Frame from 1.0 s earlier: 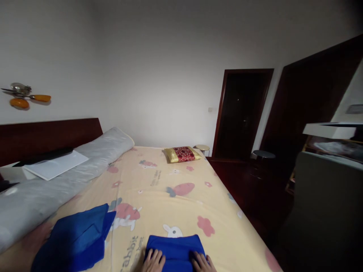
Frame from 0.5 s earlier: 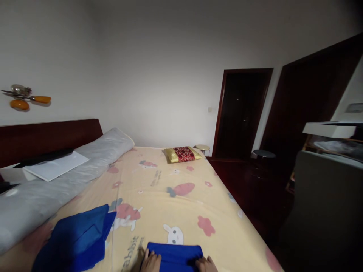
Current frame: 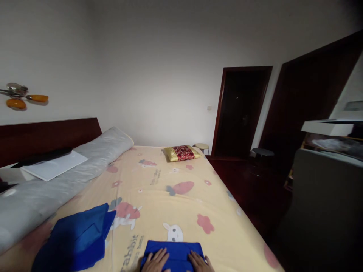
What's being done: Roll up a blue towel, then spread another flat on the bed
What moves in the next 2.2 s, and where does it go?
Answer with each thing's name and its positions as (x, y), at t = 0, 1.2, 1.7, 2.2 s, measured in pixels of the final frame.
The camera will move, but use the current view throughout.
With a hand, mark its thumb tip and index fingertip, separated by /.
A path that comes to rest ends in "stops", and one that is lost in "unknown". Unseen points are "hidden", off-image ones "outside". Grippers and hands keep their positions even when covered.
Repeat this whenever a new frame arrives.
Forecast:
left hand: outside/(170, 255) (152, 267)/(157, 250) (149, 258)/(152, 247) outside/(178, 258)

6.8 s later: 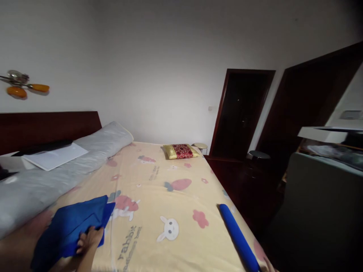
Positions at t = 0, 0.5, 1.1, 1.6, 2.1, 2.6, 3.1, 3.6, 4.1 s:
lighter blue towel: (75, 223) (71, 228) (83, 216) (121, 201) (197, 262) (195, 262) (195, 269) (185, 270) (178, 258)
left hand: (102, 221)/(98, 220) (89, 226)/(89, 226) (92, 200)/(92, 197) (117, 188)/(113, 188) (193, 256)/(187, 251) (197, 268)/(199, 256) outside/(190, 268) (184, 238)/(179, 242) (169, 219)/(164, 228)

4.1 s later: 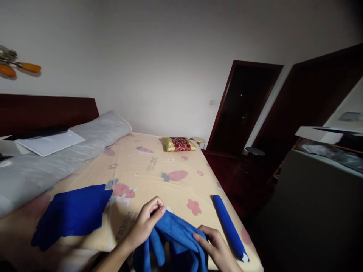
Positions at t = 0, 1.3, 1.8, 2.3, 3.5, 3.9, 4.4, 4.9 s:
lighter blue towel: (173, 240) (173, 230) (176, 226) (182, 228) (171, 221) (178, 222) (177, 216) (168, 223)
left hand: (166, 206)/(160, 213) (127, 213)/(133, 203) (123, 210)/(123, 209) (121, 201)/(119, 203) (98, 187)/(96, 189) (103, 190)/(104, 191) (95, 184)/(92, 185) (94, 189)/(92, 193)
right hand: (194, 233)/(199, 244) (235, 211)/(234, 212) (245, 214)/(244, 211) (267, 213)/(267, 211) (252, 211)/(252, 211) (262, 213)/(264, 213) (264, 213)/(263, 213) (253, 212)/(252, 213)

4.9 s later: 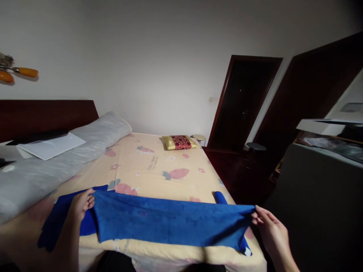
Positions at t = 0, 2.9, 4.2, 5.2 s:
lighter blue towel: (170, 221) (165, 214) stops
left hand: (97, 191)/(94, 194) (129, 224)/(135, 222) (155, 215)/(159, 204) (172, 241)/(172, 225)
right hand: (254, 207)/(253, 208) (207, 241)/(201, 236) (173, 222)/(171, 213) (205, 197)/(202, 195)

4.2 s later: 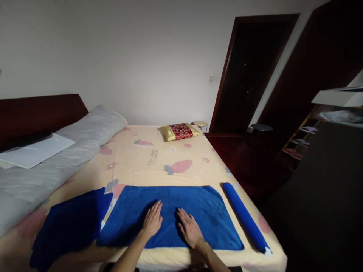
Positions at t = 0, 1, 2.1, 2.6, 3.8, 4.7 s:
left hand: (159, 216)/(162, 203) (180, 240)/(178, 224) (181, 235)/(178, 222) (170, 204)/(171, 195) (165, 202)/(166, 192) (134, 210)/(134, 198)
right hand: (179, 223)/(176, 212) (212, 189)/(208, 186) (219, 187)/(217, 188) (180, 195)/(176, 186) (173, 199)/(171, 189) (183, 217)/(185, 205)

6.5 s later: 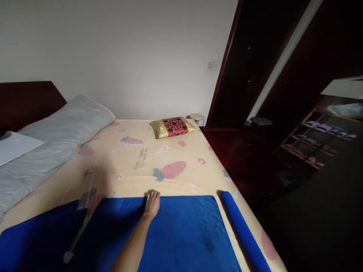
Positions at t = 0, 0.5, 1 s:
lighter blue towel: (159, 233) (156, 226) (173, 240)
left hand: (158, 198)/(161, 196) (158, 195)/(161, 197) (136, 183)/(137, 187)

